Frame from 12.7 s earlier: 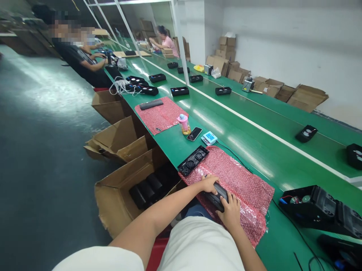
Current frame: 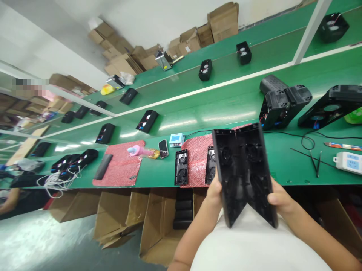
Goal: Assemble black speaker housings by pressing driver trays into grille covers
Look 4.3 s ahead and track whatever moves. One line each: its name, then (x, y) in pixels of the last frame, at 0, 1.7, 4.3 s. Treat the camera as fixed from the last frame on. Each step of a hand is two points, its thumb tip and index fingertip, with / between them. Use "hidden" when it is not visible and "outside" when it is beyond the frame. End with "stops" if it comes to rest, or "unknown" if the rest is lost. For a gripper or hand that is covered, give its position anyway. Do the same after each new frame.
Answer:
black plastic speaker cover shell: (257, 172) (252, 162) (252, 184)
right hand: (265, 198)/(249, 164) (256, 157)/(254, 153) (260, 173)/(244, 164)

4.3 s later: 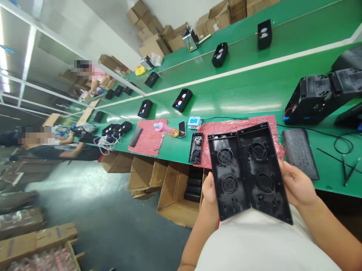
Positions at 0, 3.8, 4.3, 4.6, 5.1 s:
black speaker driver tray: (196, 148) hidden (198, 155) (202, 153) (203, 154)
black plastic speaker cover shell: (228, 175) hidden hidden (239, 170) (222, 153)
black plastic speaker cover shell: (265, 172) hidden (199, 149) stops

